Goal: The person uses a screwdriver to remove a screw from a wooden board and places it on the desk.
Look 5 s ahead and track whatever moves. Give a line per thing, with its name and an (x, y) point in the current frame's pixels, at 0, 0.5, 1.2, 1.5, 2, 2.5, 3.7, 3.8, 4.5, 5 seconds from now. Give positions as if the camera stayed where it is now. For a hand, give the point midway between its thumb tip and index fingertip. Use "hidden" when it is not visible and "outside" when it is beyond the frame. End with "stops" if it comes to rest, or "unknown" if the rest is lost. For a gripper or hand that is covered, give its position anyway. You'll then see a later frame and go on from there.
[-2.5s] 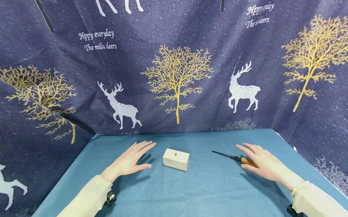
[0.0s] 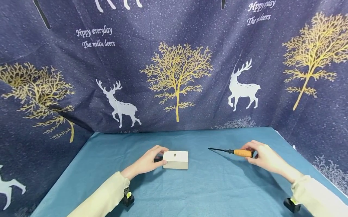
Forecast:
pale wooden block: (176, 160) (176, 160) (181, 162) (183, 163) (187, 166) (189, 171) (191, 174) stops
orange-handled screwdriver: (233, 152) (226, 145) (222, 140) (218, 140) (208, 136) (199, 141) (195, 147) stops
small brass screw: (175, 155) (175, 155) (180, 158) (182, 158) (186, 162) (188, 166) (190, 170) stops
left hand: (167, 157) (169, 158) (174, 160) (175, 161) (179, 165) (181, 170) (182, 173) stops
right hand: (244, 155) (234, 145) (222, 133) (219, 130) (210, 125) (201, 127) (197, 131) (197, 132) (194, 134) (198, 130)

